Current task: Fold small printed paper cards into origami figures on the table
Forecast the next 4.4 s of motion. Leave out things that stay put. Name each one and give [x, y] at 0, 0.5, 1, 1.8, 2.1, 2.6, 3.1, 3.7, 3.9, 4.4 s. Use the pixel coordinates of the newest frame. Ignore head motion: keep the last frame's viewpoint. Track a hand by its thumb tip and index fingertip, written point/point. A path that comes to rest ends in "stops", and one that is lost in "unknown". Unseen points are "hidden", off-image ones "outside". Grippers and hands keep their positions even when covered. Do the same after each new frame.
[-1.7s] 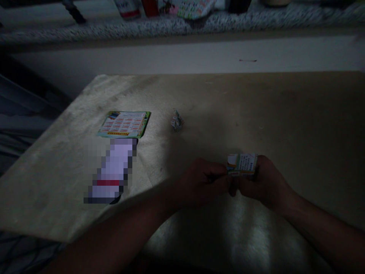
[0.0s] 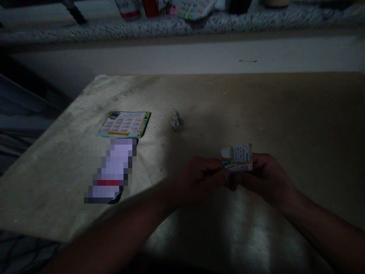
small printed paper sheet: [237, 158] [236, 157] [227, 160] [232, 158] [233, 158] [230, 159] [232, 161] [225, 167] [223, 159] [225, 158]
left hand: [233, 175]/[230, 191] [234, 177]/[230, 181] [237, 182]/[237, 172] [215, 163]/[210, 164] [215, 163]/[210, 160] [231, 180]/[235, 174] [218, 163]/[212, 158] [234, 183]/[230, 186] [233, 174]/[231, 178] [234, 175]/[233, 179]
right hand: [227, 180]/[230, 177] [227, 178]/[232, 176] [225, 178]/[227, 177] [231, 179]/[229, 177] [233, 179]/[231, 177] [229, 183]/[228, 179] [232, 181]/[230, 179] [231, 168]/[243, 173] [226, 169]/[236, 175] [225, 174]/[238, 180]

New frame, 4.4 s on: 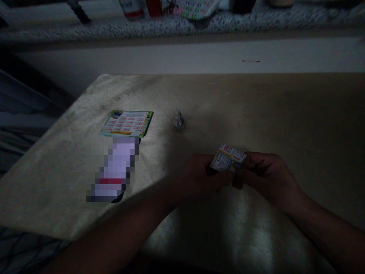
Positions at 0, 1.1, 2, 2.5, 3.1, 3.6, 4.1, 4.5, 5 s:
small printed paper sheet: [228, 158] [228, 163] [227, 166] [225, 170] [228, 166] [227, 171] [228, 168] [232, 167] [229, 160]
left hand: [237, 176]/[236, 180] [229, 161]/[234, 162] [221, 161]/[215, 160] [217, 161]/[216, 160] [219, 161]/[223, 160] [219, 159]/[221, 158] [220, 160]/[222, 159] [222, 166]/[225, 163] [239, 176]/[236, 170]
right hand: [228, 175]/[241, 181] [235, 163]/[234, 173] [235, 165]/[233, 163] [234, 170]/[230, 168] [237, 165]/[235, 164] [233, 172]/[233, 171] [235, 168]/[234, 170] [239, 164]/[238, 164] [240, 160]/[240, 157]

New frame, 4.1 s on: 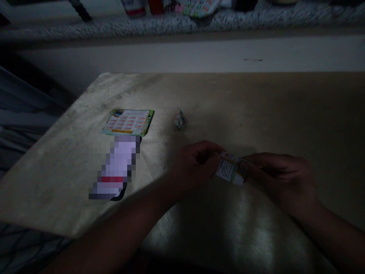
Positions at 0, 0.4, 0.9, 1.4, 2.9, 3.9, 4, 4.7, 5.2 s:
small printed paper sheet: [230, 167] [233, 166] [231, 159] [228, 163] [227, 169] [224, 171] [225, 174] [228, 176] [226, 168]
left hand: [222, 159]/[224, 158] [224, 165]/[226, 162] [241, 176]/[238, 169] [239, 177]/[241, 175] [226, 158]/[227, 147] [230, 188]/[229, 167] [231, 191]/[230, 170] [231, 185]/[233, 172] [222, 177]/[220, 171]
right hand: [237, 168]/[236, 169] [241, 163]/[240, 163] [241, 159]/[242, 156] [238, 163]/[235, 163] [235, 165]/[231, 159] [239, 177]/[229, 171] [238, 180]/[229, 174] [237, 184]/[230, 178] [235, 177]/[234, 177]

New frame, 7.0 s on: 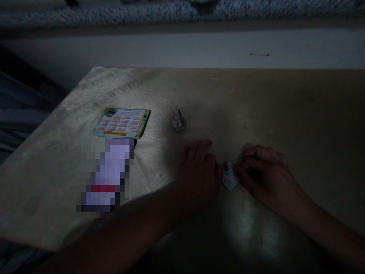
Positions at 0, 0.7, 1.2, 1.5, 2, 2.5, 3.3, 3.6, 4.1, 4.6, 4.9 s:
small printed paper sheet: [229, 176] [230, 177] [230, 178] [230, 177] [231, 176] [230, 177] [241, 170] [237, 175] stops
left hand: [220, 166]/[214, 166] [222, 167]/[214, 169] [221, 171]/[228, 162] [224, 173]/[228, 162] [225, 173]/[229, 162] [223, 170]/[229, 162] [240, 177]/[231, 183] [236, 179]/[226, 188] [238, 183]/[229, 190] [238, 184]/[228, 190] [238, 182]/[230, 182]
right hand: [238, 169]/[241, 176] [237, 169]/[241, 177] [238, 169]/[241, 176] [234, 170]/[241, 174] [238, 173]/[242, 174] [237, 173]/[243, 172] [243, 173]/[279, 181] [237, 177]/[271, 183] [238, 180]/[275, 182] [237, 177]/[267, 179] [238, 175]/[274, 180]

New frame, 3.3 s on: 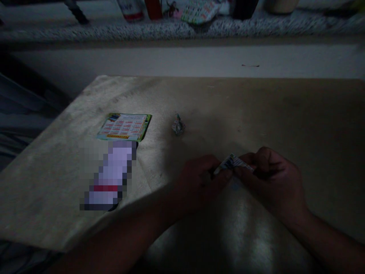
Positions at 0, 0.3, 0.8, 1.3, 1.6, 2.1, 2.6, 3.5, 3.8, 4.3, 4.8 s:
small printed paper sheet: [233, 167] [230, 172] [232, 175] [231, 174] [232, 173] [231, 174] [234, 175] [225, 170] [223, 172] [222, 176] [221, 173]
left hand: [232, 173]/[225, 179] [229, 175]/[221, 185] [231, 178]/[223, 186] [231, 179]/[222, 186] [231, 178]/[224, 179] [231, 178]/[219, 183] [232, 181]/[217, 183] [226, 173]/[218, 179] [227, 178]/[219, 185] [229, 180]/[222, 186] [228, 176]/[223, 182]
right hand: [235, 170]/[265, 175] [229, 174]/[259, 177] [230, 176]/[262, 177] [230, 174]/[256, 175] [230, 172]/[261, 175] [230, 175]/[259, 175] [231, 175]/[265, 175] [231, 173]/[256, 174] [229, 177]/[252, 176] [230, 180]/[263, 182] [227, 184]/[228, 178]

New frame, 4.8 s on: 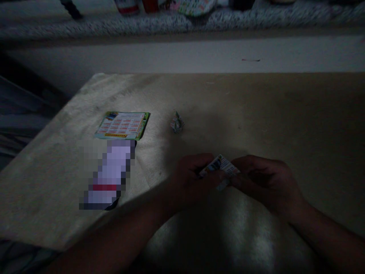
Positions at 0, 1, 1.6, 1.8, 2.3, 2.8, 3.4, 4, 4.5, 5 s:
small printed paper sheet: [221, 171] [225, 186] [222, 188] [220, 184] [221, 185] [229, 184] [224, 187] [225, 192] [224, 191] [232, 183]
left hand: [228, 174]/[223, 180] [236, 189]/[231, 191] [232, 192]/[229, 192] [228, 185]/[226, 188] [238, 192]/[221, 195] [239, 190]/[235, 197] [234, 189]/[231, 191] [236, 197]/[235, 199] [235, 196]/[229, 195] [233, 183]/[223, 190]
right hand: [227, 182]/[228, 176] [236, 191]/[236, 203] [235, 198]/[239, 215] [236, 190]/[244, 210] [231, 185]/[247, 202] [244, 190]/[262, 206] [243, 195]/[241, 209] [234, 198]/[235, 210] [245, 208]/[240, 210] [233, 186]/[230, 193]

